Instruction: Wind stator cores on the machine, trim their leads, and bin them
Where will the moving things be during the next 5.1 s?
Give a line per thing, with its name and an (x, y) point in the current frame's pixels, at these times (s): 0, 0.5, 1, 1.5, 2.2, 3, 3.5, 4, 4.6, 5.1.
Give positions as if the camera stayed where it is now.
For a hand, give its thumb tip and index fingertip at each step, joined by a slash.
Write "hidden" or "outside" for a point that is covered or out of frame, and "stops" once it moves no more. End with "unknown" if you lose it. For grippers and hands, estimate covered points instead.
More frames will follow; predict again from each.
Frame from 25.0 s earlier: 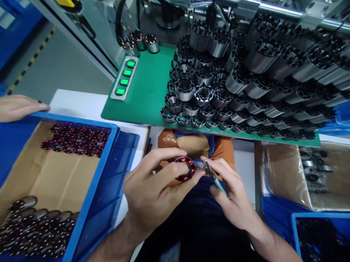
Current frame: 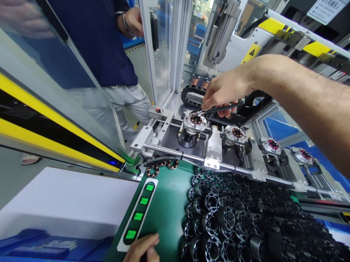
light blue handled cutters: (221, 108) (218, 109) (277, 173) outside outside stops
copper wound stator: (195, 119) (195, 119) (195, 119) (195, 119) (195, 119) (194, 123) (195, 125) (159, 204) (165, 205) (165, 205)
copper wound stator: (237, 132) (237, 132) (237, 132) (237, 132) (237, 132) (229, 133) (243, 127) (175, 201) (178, 201) (178, 201)

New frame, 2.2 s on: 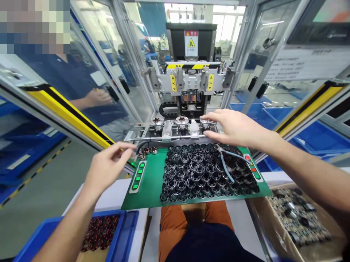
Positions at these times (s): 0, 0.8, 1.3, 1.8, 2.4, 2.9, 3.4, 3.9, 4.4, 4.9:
copper wound stator: (157, 121) (157, 123) (145, 120) (144, 168) (148, 168) stops
copper wound stator: (182, 119) (181, 121) (181, 114) (155, 166) stops
red wound stator: (203, 118) (203, 118) (203, 118) (203, 118) (203, 118) (207, 119) (207, 107) (142, 174) (142, 178) (141, 181)
red wound stator: (230, 117) (230, 117) (230, 117) (230, 117) (230, 117) (230, 117) (229, 119) (198, 142) (147, 180) (150, 179)
right hand: (204, 132)/(201, 119) (181, 130)/(185, 129) (178, 120)/(183, 123) (155, 171)/(154, 168) (225, 110)/(224, 109) (230, 123)/(230, 122) (228, 127)/(231, 128) unknown

